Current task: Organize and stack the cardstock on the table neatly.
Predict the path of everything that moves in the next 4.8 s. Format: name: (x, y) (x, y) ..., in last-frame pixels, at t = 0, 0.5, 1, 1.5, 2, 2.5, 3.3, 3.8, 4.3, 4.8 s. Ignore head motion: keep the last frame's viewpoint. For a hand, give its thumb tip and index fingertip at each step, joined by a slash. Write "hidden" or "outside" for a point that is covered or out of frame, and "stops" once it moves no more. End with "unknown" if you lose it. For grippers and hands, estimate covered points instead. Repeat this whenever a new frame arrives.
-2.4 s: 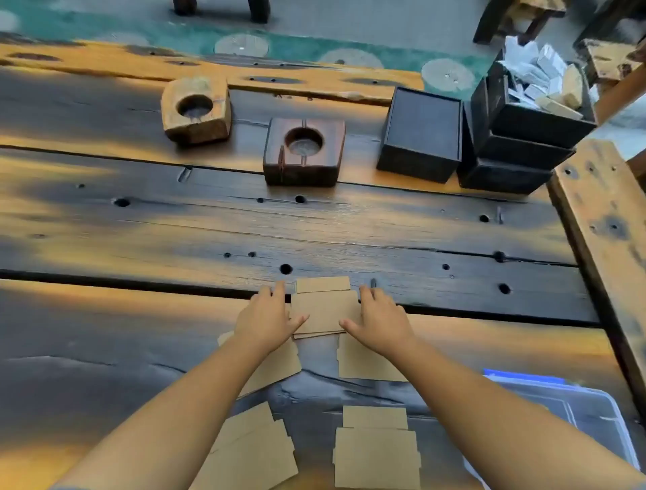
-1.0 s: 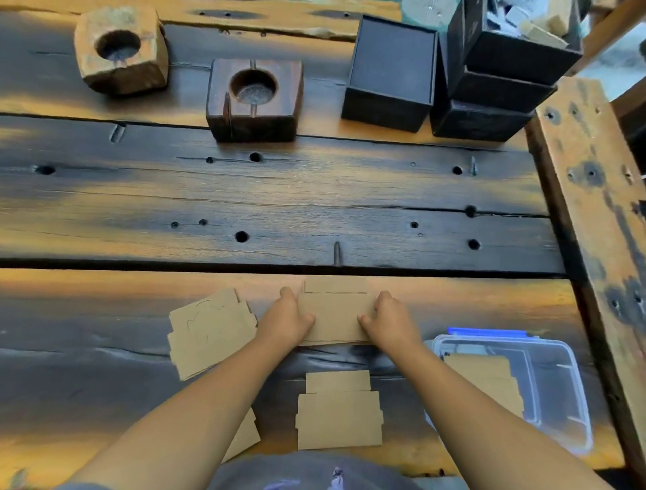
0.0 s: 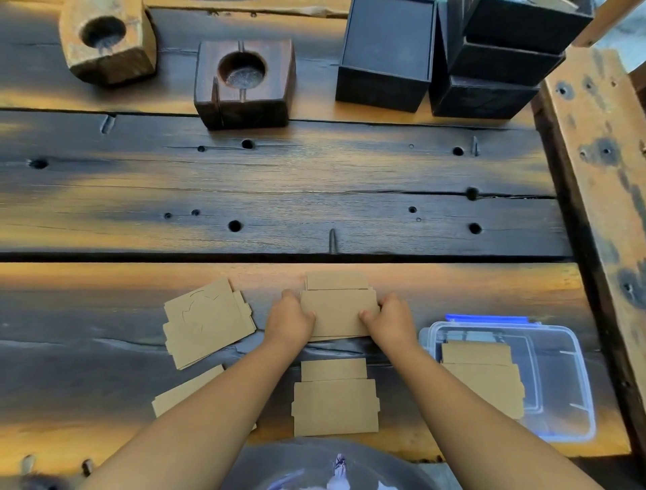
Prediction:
gathered stack of brown cardstock: (338, 307) (338, 324) (332, 400) (335, 399) (333, 403) (242, 400) (191, 424) (197, 424) (202, 374) (205, 323)
left hand: (311, 311)/(297, 303) (306, 332)/(295, 328) (299, 411)/(285, 407) (304, 407)/(290, 405) (307, 410)/(295, 405) (207, 417)/(195, 411) (158, 448)/(144, 446) (165, 444)/(159, 442) (169, 385)/(153, 386) (176, 336)/(167, 336)
right hand: (362, 311)/(377, 306) (367, 333)/(382, 323) (365, 405)/(380, 401) (370, 401)/(381, 394) (359, 396)/(376, 389) (276, 392)/(291, 380) (222, 406)/(231, 392) (224, 411)/(239, 391) (233, 365)/(250, 349) (230, 312)/(245, 297)

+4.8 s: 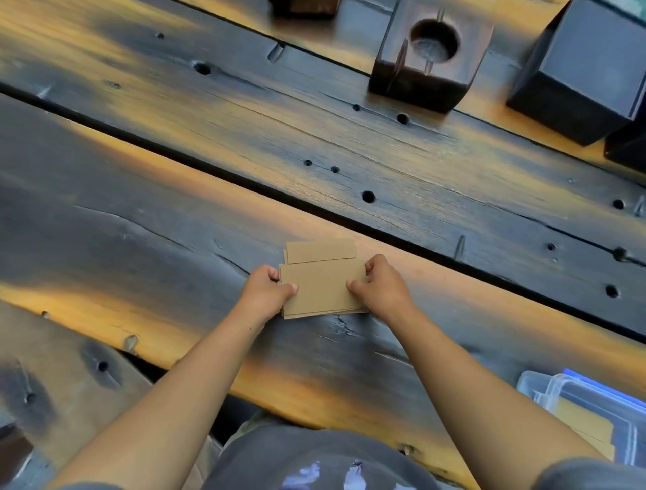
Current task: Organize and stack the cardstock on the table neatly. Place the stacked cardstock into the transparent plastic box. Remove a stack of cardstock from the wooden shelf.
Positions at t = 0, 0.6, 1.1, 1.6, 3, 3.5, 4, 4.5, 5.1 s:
gathered stack of brown cardstock: (323, 281) (325, 283) (353, 305) (517, 379) (611, 478) (607, 473) outside outside hidden
left hand: (296, 283)/(286, 279) (301, 279)/(283, 277) (331, 294)/(305, 283) (474, 344)/(445, 322) (577, 458)/(539, 427) (578, 458)/(541, 424) outside/(645, 461) outside outside
right hand: (349, 279)/(366, 271) (341, 277)/(362, 275) (372, 300)/(390, 302) (528, 374)/(533, 374) (600, 478)/(614, 474) (598, 475)/(609, 462) outside outside outside

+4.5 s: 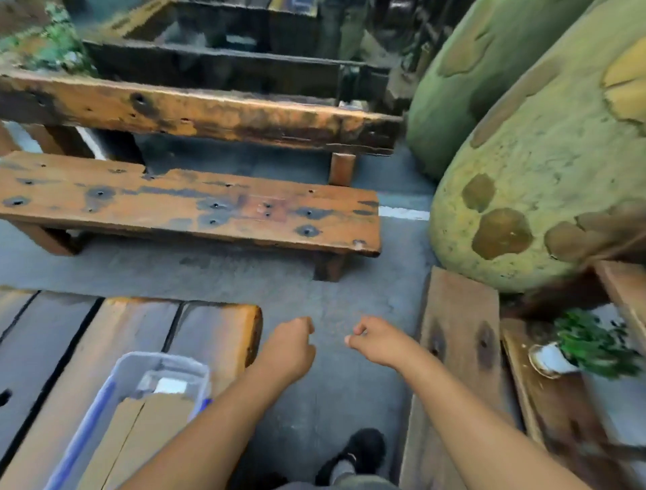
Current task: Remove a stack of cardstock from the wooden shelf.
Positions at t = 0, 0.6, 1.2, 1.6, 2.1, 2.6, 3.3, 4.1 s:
left hand: (308, 342)/(310, 326) (536, 350)/(539, 345) outside outside outside outside outside outside
right hand: (344, 340)/(356, 345) (588, 388)/(588, 403) outside outside unknown

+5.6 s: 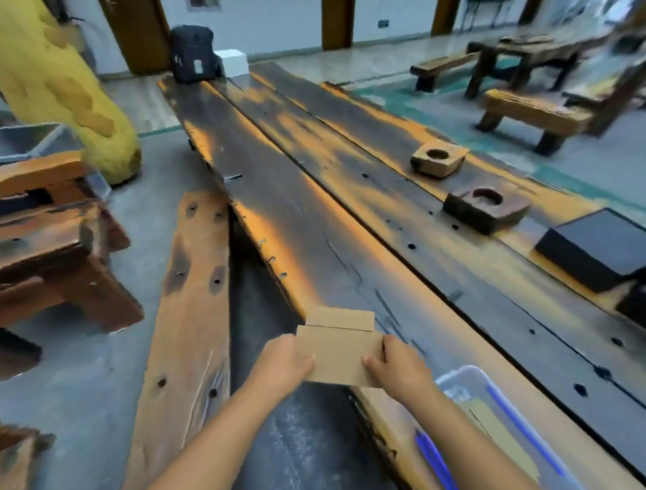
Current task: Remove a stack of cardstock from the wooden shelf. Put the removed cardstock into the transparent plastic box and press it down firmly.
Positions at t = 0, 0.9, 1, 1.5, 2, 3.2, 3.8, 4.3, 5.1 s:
stack of brown cardstock: (339, 348) (504, 416) (503, 427) (479, 452) (472, 452) (470, 454) (493, 428) stops
transparent plastic box with blue clips: (495, 436) (495, 436) (495, 436) (495, 436) (495, 436) (495, 436) (507, 422) (496, 432) (496, 432)
left hand: (310, 355)/(302, 358) (477, 380)/(467, 374) (478, 392)/(465, 385) (461, 425)/(446, 415) (451, 426)/(437, 416) (478, 444)/(464, 414) (498, 420)/(490, 401) (493, 421)/(470, 395) (488, 411)/(482, 401)
right hand: (364, 353)/(381, 359) (529, 448)/(535, 464) (531, 462)/(536, 478) (506, 489)/outside outside (485, 453)/(509, 465) (511, 422)/(518, 432) (510, 427)/(518, 438) (510, 435)/(520, 456)

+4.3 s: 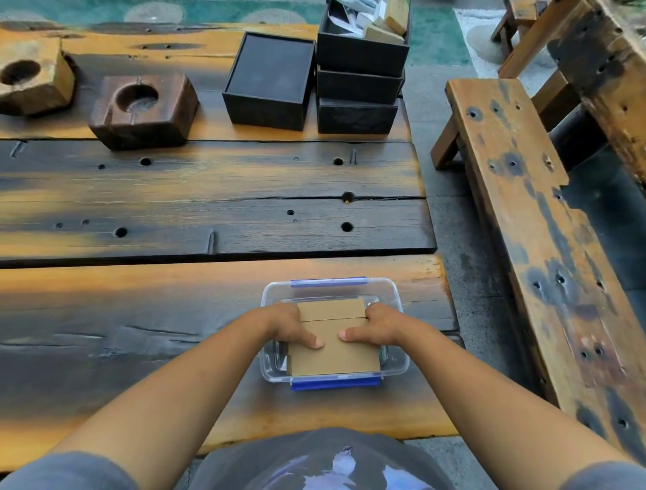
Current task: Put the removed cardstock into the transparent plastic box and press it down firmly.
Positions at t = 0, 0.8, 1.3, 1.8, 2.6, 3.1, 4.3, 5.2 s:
stack of brown cardstock: (333, 338) (331, 340) (333, 341) (332, 342) (335, 341) (333, 342) (334, 349) (332, 353)
left hand: (325, 343)/(299, 326) (317, 339)/(308, 330) (321, 338)/(305, 325) (323, 349)/(309, 332) (335, 344)/(314, 328) (333, 346)/(310, 324) (325, 350)/(307, 332) (317, 350)/(312, 346)
right hand: (337, 332)/(348, 321) (342, 334)/(357, 331) (346, 326)/(353, 319) (344, 343)/(355, 328) (338, 338)/(357, 322) (334, 338)/(361, 318) (344, 336)/(358, 324) (344, 342)/(361, 344)

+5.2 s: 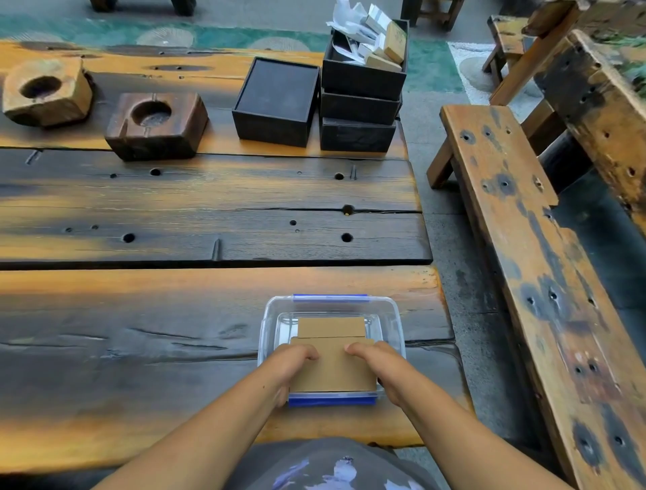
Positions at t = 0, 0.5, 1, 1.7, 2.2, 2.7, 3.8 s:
stack of brown cardstock: (332, 357) (330, 355) (332, 354) (331, 359) (332, 356) (332, 358) (334, 341)
left hand: (317, 353)/(312, 350) (313, 355)/(311, 351) (319, 352)/(303, 341) (320, 361)/(303, 347) (326, 363)/(302, 343) (327, 360)/(296, 339) (330, 348)/(302, 330)
right hand: (344, 345)/(360, 350) (340, 345)/(358, 348) (344, 345)/(361, 326) (340, 351)/(354, 348) (335, 347)/(349, 336) (333, 349)/(356, 334) (336, 335)/(352, 321)

